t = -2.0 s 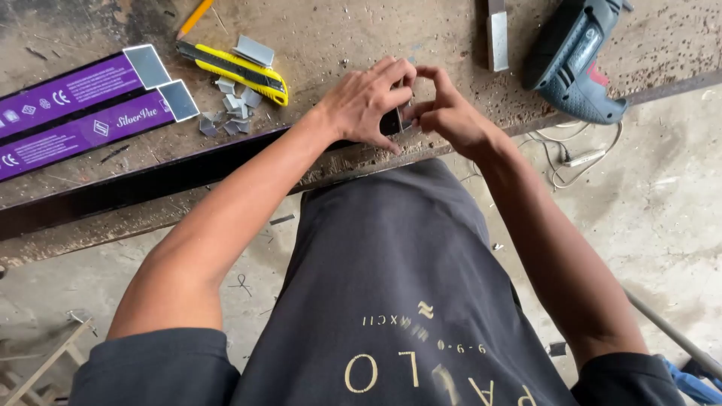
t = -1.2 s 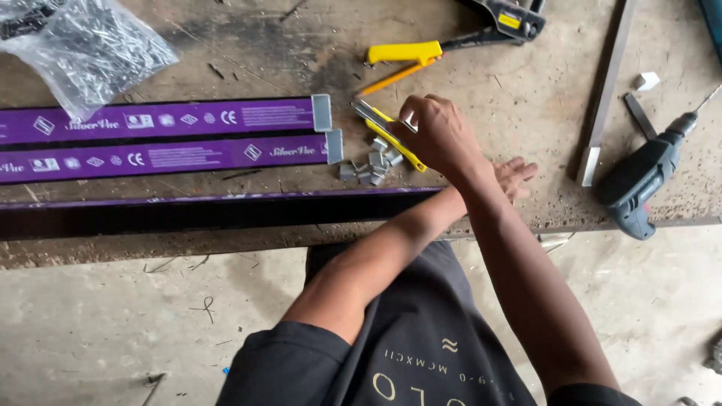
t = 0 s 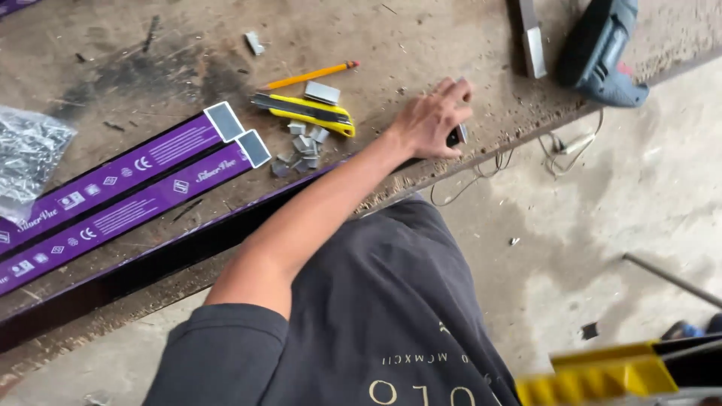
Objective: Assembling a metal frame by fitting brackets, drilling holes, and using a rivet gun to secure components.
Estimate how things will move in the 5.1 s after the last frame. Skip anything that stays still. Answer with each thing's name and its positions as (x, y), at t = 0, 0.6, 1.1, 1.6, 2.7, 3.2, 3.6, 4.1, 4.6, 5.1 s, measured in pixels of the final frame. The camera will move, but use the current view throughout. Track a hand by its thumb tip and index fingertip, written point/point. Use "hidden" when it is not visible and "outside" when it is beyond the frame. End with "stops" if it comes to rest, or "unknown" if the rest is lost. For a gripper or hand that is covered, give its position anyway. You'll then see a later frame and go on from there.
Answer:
hand rivet gun with yellow grips: (637, 370) (641, 299) (592, 238) (527, 207) (485, 199) (504, 195) (503, 197) (500, 196) (507, 205) (503, 197)
long black aluminium tube: (180, 250) (160, 247) (133, 277) (148, 269) (162, 266) (167, 270) (136, 287) (138, 282) (125, 290) (129, 296)
left hand: (456, 146)/(458, 123) (465, 149)/(460, 124) (461, 147)/(460, 120) (468, 143)/(463, 122) (474, 148)/(466, 123) (476, 144)/(464, 124) (465, 163)/(478, 127) (459, 155)/(472, 134) (459, 152)/(471, 134) (460, 159)/(471, 133)
right hand: (712, 268)/outside (615, 296)/(604, 252) (587, 257)/(591, 215) (548, 196)/(504, 179) (475, 223)/(486, 211) (487, 206)/(500, 210) (482, 204)/(488, 209) (472, 202)/(487, 214) (502, 223)/(522, 204) (508, 232)/(518, 225)

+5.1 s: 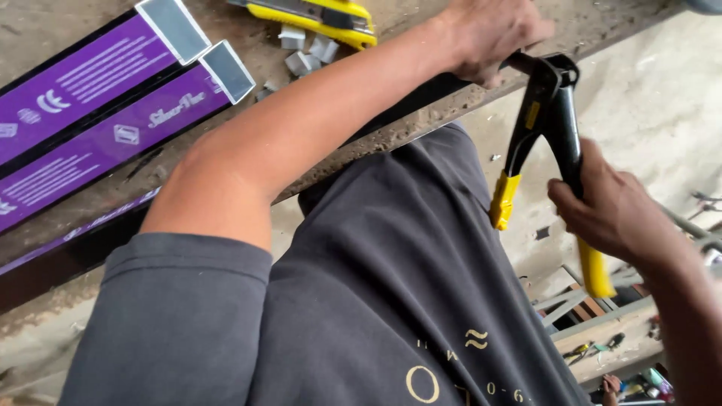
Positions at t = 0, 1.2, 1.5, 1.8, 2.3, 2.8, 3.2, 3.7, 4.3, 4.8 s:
hand rivet gun with yellow grips: (555, 141) (543, 132) (531, 150) (559, 146) (548, 134) (579, 229) (658, 164) (293, 338) (115, 319) (94, 307)
long black aluminium tube: (90, 246) (118, 231) (125, 234) (109, 232) (148, 210) (156, 207) (164, 139) stops
left hand: (492, 80)/(515, 45) (502, 81)/(532, 44) (484, 83)/(514, 57) (487, 68)/(515, 42) (499, 79)/(517, 35) (494, 93)/(533, 28) (601, 305)/(631, 139) (309, 325)/(285, 312) (122, 313)/(91, 281) (106, 302)/(77, 273)
right hand: (557, 186)/(567, 175) (510, 142)/(522, 161) (504, 156)/(510, 173) (539, 169)/(563, 168) (509, 159)/(544, 159) (559, 239)/(573, 257) (630, 244)/(672, 249) outside outside outside

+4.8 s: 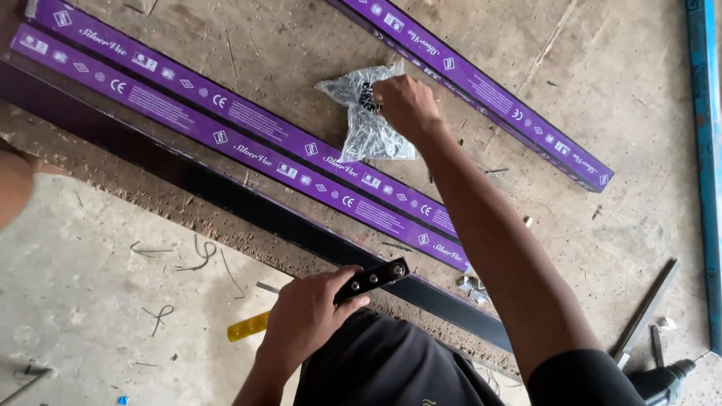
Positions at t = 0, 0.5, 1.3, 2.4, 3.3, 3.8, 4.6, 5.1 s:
hand rivet gun with yellow grips: (341, 291) (344, 295) (344, 303) (448, 337) outside outside outside outside
long black aluminium tube: (254, 206) (254, 206) (254, 206) (254, 206) (254, 206) (254, 206) (455, 311) (437, 304)
small blind rivet: hidden hidden hidden (548, 367) outside outside hidden hidden
left hand: (366, 299)/(356, 269) (372, 302)/(360, 272) (372, 311)/(360, 284) (461, 360)/(466, 326) outside outside (530, 363)/(546, 341) (533, 367)/(549, 343)
right hand: (389, 95)/(382, 100) (384, 105)/(379, 115) (372, 102)/(373, 104) (559, 368)/(550, 360) outside/(518, 391) outside outside/(558, 403) outside

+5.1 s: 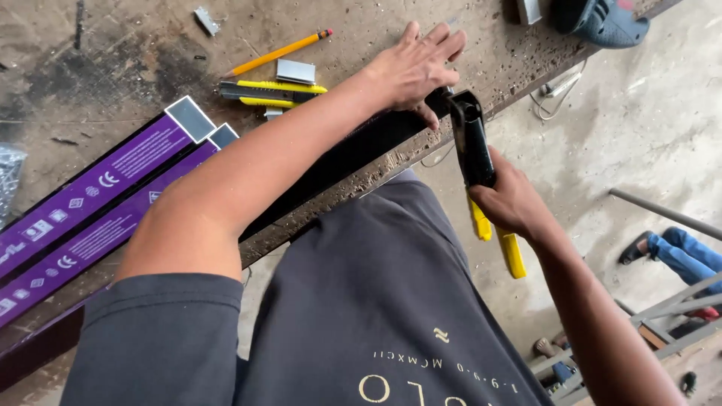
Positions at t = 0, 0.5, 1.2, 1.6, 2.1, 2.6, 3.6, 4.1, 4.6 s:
hand rivet gun with yellow grips: (479, 169) (473, 170) (490, 147) (482, 147) (491, 137) (480, 128) (491, 141) (513, 163) (480, 124)
long black aluminium tube: (293, 194) (140, 283) (154, 275) (148, 275) (191, 252) (196, 245) (157, 265) (199, 265) (265, 199)
left hand: (436, 128)/(438, 79) (437, 72)/(439, 90) (444, 80)/(434, 92) (438, 84)/(428, 99) (437, 82)/(438, 84) (435, 72)/(423, 92) (437, 72)/(434, 87) (450, 98)/(448, 101) (433, 99)/(408, 75)
right hand: (479, 195)/(475, 170) (460, 161)/(469, 151) (475, 154)/(485, 158) (469, 159)/(478, 146) (489, 150)/(491, 146) (480, 145)/(485, 128) (476, 154)/(490, 150) (488, 169)/(509, 162) (480, 137)/(488, 111)

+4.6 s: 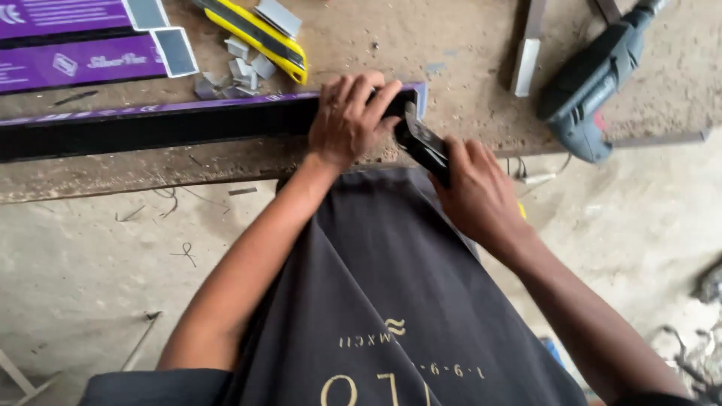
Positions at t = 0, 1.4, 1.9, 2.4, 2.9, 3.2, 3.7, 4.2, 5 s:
hand rivet gun with yellow grips: (438, 161) (457, 13) stops
blue-grey electric drill: (592, 81) (592, 81) (596, 89) (467, 211) (452, 178) (449, 177) (441, 171) (454, 152) (675, 76)
long black aluminium tube: (192, 124) (163, 121) (184, 121) stops
left hand: (407, 115)/(396, 81) (408, 91)/(421, 92) (416, 96)/(411, 92) (410, 81)/(433, 65) (425, 89)/(428, 78) (424, 84)/(435, 74) (425, 87)/(433, 73) (423, 82)/(430, 76) (416, 81)/(450, 62)
right hand: (431, 172)/(449, 152) (569, 21)/(582, 20) (594, 141)/(624, 73) (498, 279)/(528, 191) (493, 243)/(514, 160) (496, 237)/(508, 156) (506, 229)/(486, 133) (505, 206)/(495, 116) (669, 125)/(642, 108)

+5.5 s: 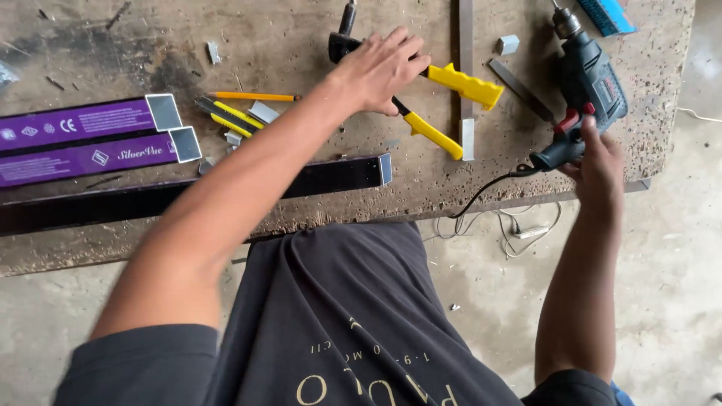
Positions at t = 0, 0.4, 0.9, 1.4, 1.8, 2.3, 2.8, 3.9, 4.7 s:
hand rivet gun with yellow grips: (412, 79) (403, 132) (392, 244) (385, 236) (378, 231) (384, 223) (392, 235) (400, 215) (399, 214)
blue-grey electric drill: (589, 85) (563, 104) stops
long black aluminium tube: (152, 203) (152, 203) (144, 202) (146, 205) (147, 203) (122, 203) (134, 202) (142, 204) (152, 205)
left hand: (392, 110)/(423, 58) (438, 198)/(458, 149) (372, 175)/(384, 158) (384, 188)/(389, 148) (387, 184)/(382, 152) (381, 190)/(383, 153) (371, 190)/(372, 154) (378, 196)/(382, 153) (383, 195)/(384, 152)
right hand: (589, 117)/(577, 134) (431, 209)/(461, 127) (377, 256)/(391, 244) (383, 254)/(389, 237) (387, 257)/(393, 215) (363, 231)/(387, 235) (380, 253)/(413, 239) (409, 232)/(417, 225) (389, 222)/(408, 226)

